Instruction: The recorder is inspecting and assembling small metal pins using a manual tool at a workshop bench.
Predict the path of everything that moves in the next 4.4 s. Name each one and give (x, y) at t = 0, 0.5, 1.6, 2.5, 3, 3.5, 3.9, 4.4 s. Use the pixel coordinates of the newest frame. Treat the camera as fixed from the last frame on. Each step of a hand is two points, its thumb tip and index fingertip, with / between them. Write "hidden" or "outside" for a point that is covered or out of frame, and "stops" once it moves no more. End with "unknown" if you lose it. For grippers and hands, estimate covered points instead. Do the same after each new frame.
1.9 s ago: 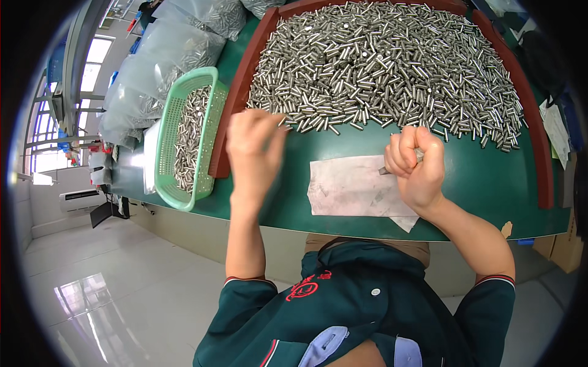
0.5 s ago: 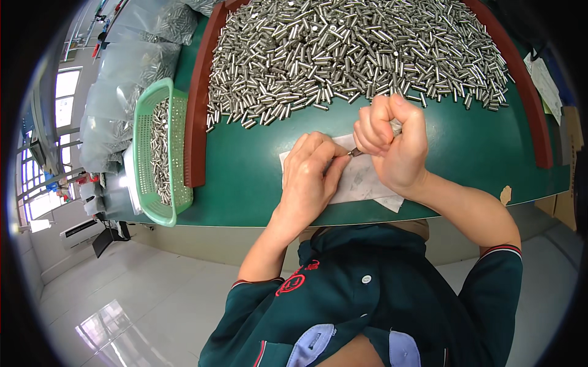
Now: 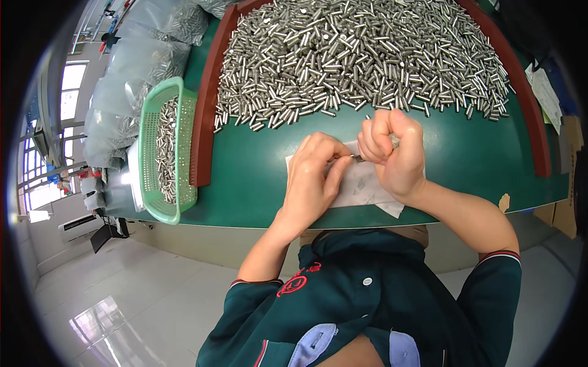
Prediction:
small metal pin: hidden hidden (330, 123) (353, 157) (353, 158) (328, 146) (307, 137) hidden
left hand: (343, 161)/(339, 157) (325, 114)/(313, 133) (322, 123)/(329, 121) (347, 162)/(343, 159) (347, 162)/(342, 161) (348, 160)/(344, 158) (299, 132)/(310, 133) (313, 119)/(303, 116)

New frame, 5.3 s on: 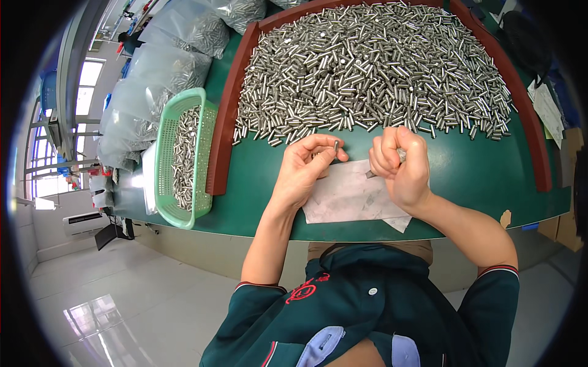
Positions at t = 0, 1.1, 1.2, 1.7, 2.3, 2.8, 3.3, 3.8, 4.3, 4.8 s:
metal hand scraper tool: hidden hidden hidden (367, 173) (382, 167) stops
small metal pin: (335, 147) (361, 173) (360, 173) (360, 174) hidden hidden hidden hidden hidden hidden
small metal pin: hidden hidden hidden hidden hidden (350, 137) (361, 171) (320, 145) hidden hidden
left hand: (332, 152)/(340, 146) (353, 178)/(348, 179) (353, 178)/(348, 180) (355, 174)/(349, 175) (324, 129)/(326, 135) (342, 142)/(337, 136) (353, 176)/(349, 173) (312, 140)/(325, 144) (330, 137)/(327, 132) (335, 142)/(335, 140)

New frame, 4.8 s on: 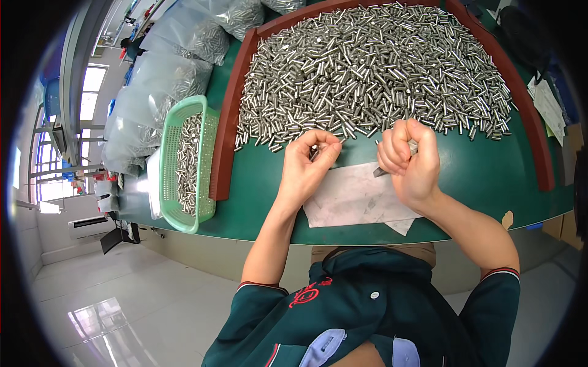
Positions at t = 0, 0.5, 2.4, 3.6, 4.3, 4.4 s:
metal hand scraper tool: (379, 172) (381, 171) (382, 172) (371, 177) stops
small metal pin: (341, 141) (328, 138) hidden hidden hidden hidden
small metal pin: hidden hidden (337, 142) (363, 180) stops
left hand: (335, 147)/(335, 145) (323, 136)/(335, 133) (331, 140)/(340, 142) (358, 185)/(349, 186) stops
right hand: (405, 125)/(406, 155) (404, 126)/(406, 154) (401, 126)/(406, 155) (398, 129)/(399, 164) (392, 140)/(391, 170) (397, 135)/(397, 165)

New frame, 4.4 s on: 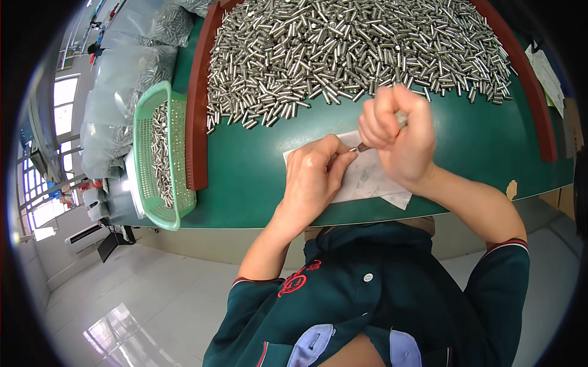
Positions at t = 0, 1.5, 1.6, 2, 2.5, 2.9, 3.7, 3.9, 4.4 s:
metal hand scraper tool: (363, 147) (378, 135) (377, 137) (373, 140) (369, 142) (364, 145) (378, 135) stops
small metal pin: hidden (321, 113) (321, 114) (353, 144) (356, 145) (354, 145) hidden hidden hidden
left hand: (347, 156)/(339, 157) (315, 118)/(312, 117) (315, 119)/(311, 118) (346, 149)/(338, 149) (348, 150)/(343, 148) (348, 149)/(341, 151) (322, 105)/(311, 117) (335, 101)/(313, 103) (322, 111)/(318, 106)
right hand: (391, 97)/(392, 132) (409, 73)/(412, 115) (409, 73)/(412, 115) (399, 84)/(404, 120) (397, 80)/(398, 127) (386, 92)/(386, 137) (411, 77)/(413, 112) (410, 78)/(412, 112) unknown

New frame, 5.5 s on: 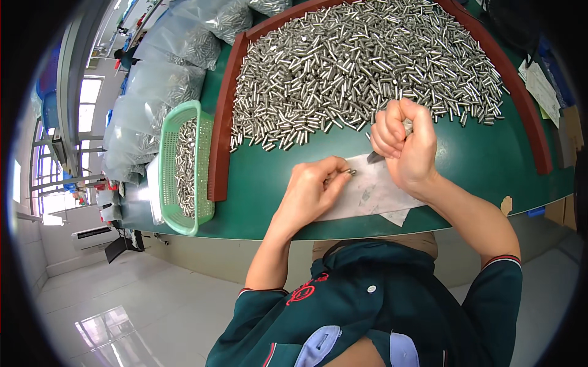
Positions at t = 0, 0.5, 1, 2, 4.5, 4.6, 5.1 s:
metal hand scraper tool: (375, 157) (367, 167) (361, 164) (357, 164) hidden hidden (360, 177)
small bunch of metal pins: (351, 172) (352, 175) (353, 175) (354, 175) hidden (354, 175) (336, 161)
right hand: (396, 106)/(400, 136) (387, 112)/(391, 149) (381, 115)/(384, 148) (382, 112)/(383, 149) unknown

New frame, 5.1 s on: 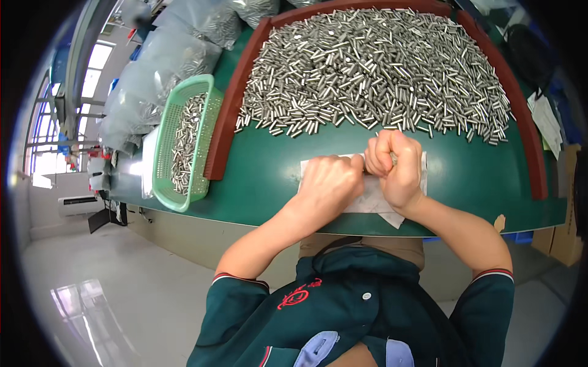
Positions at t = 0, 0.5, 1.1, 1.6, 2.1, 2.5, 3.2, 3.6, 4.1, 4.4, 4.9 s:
small bunch of metal pins: (343, 153) (324, 133) (316, 150) (315, 154) (298, 159) hidden hidden hidden hidden hidden hidden
pair of metal pins: hidden hidden hidden hidden hidden hidden (309, 125) (314, 123) (322, 121) (322, 121) (316, 118)
left hand: (350, 174)/(346, 173) (324, 134)/(329, 142) (314, 134)/(332, 138) (311, 131)/(324, 141) (290, 132)/(304, 139) (154, 120)/(145, 117) (304, 127)/(301, 126) (306, 124)/(307, 119) (316, 129)/(319, 121) (318, 128)/(319, 120) (310, 120)/(317, 116)
right hand: (386, 137)/(388, 166) (390, 126)/(393, 157) unknown

